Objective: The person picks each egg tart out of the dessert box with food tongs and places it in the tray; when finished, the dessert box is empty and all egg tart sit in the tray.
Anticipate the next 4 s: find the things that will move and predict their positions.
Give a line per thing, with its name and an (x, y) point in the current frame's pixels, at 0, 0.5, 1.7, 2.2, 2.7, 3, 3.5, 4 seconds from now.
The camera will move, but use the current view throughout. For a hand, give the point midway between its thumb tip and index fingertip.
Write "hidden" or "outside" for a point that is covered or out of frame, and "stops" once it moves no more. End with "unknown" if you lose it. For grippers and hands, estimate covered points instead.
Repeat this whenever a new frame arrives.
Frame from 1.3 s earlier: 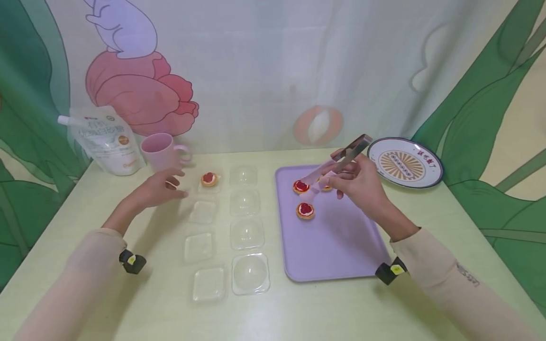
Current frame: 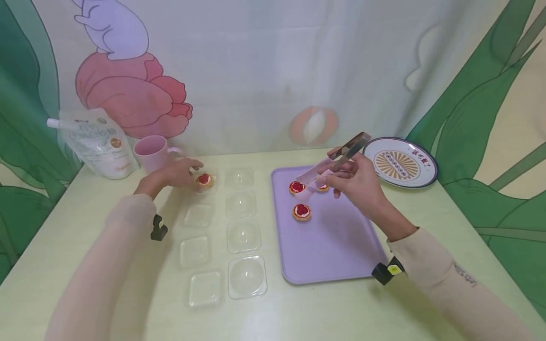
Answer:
metal food tongs with pink tips: (334, 163) (335, 163) (331, 156) (310, 177) (295, 189) (286, 198) (282, 201) (286, 196)
egg tart with red topping: (204, 180) (207, 179) (227, 180) (254, 212) (264, 223) (266, 228) (264, 227) (262, 224)
clear plastic dessert box base: (204, 183) (207, 182) (227, 183) (253, 214) (261, 224) (262, 228) (261, 227) (259, 224)
left hand: (210, 176) (212, 178) (233, 180) (259, 209) (264, 219) stops
right hand: (321, 167) (321, 167) (315, 160) (293, 183) (281, 200) (275, 207) (273, 211) (273, 206)

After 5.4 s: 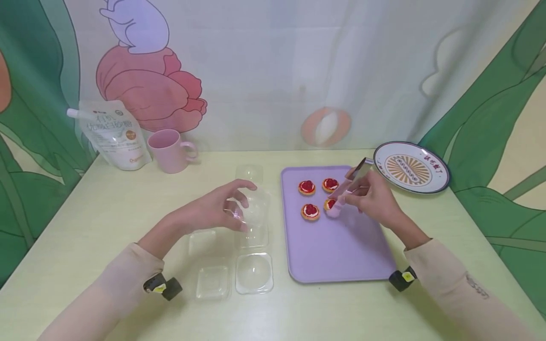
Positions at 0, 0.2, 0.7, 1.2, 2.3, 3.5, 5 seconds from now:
metal food tongs with pink tips: (351, 184) (352, 184) (360, 171) (364, 165) (380, 167) (400, 205) (409, 234)
clear plastic dessert box base: (244, 209) (244, 206) (219, 184) (215, 170) (214, 179) stops
left hand: (255, 205) (253, 203) (232, 182) (225, 166) (217, 171) (222, 164) (236, 166)
right hand: (339, 187) (340, 186) (346, 176) (348, 171) (362, 169) (392, 209) (401, 220)

